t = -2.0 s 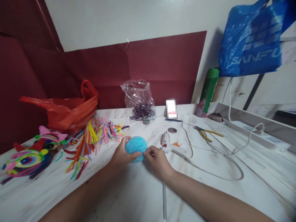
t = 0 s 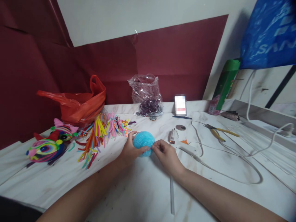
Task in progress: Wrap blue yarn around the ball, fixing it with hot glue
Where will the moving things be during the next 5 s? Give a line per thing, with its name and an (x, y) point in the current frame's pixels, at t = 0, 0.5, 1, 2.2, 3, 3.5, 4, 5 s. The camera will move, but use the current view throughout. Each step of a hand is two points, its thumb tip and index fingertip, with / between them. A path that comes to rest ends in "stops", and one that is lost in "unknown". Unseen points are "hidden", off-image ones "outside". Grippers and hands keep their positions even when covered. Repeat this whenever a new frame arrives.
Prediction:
blue yarn-wrapped ball: (144, 142) (144, 142) (143, 143) (143, 143) (145, 142) (144, 143) (143, 144) (138, 139)
left hand: (148, 147)/(137, 132) (149, 147)/(138, 134) (147, 147)/(137, 134) (148, 149)/(138, 133) (146, 144)/(137, 135) (148, 147)/(138, 132) (147, 151)/(139, 132) (136, 137)/(133, 131)
right hand: (153, 146)/(155, 150) (154, 147)/(156, 151) (153, 148)/(153, 150) (152, 149)/(151, 150) (153, 147)/(154, 152) (153, 149)/(154, 153) (151, 151)/(154, 154) (185, 149)/(182, 148)

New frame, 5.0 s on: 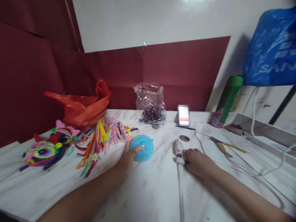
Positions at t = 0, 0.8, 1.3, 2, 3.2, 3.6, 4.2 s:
white hot glue gun: (179, 152) (173, 166) stops
left hand: (141, 146)/(136, 139) (146, 150)/(137, 139) stops
right hand: (190, 163)/(187, 161) (175, 176)/(171, 176) (173, 177)/(171, 178) (174, 177)/(170, 176) (176, 175)/(173, 177) stops

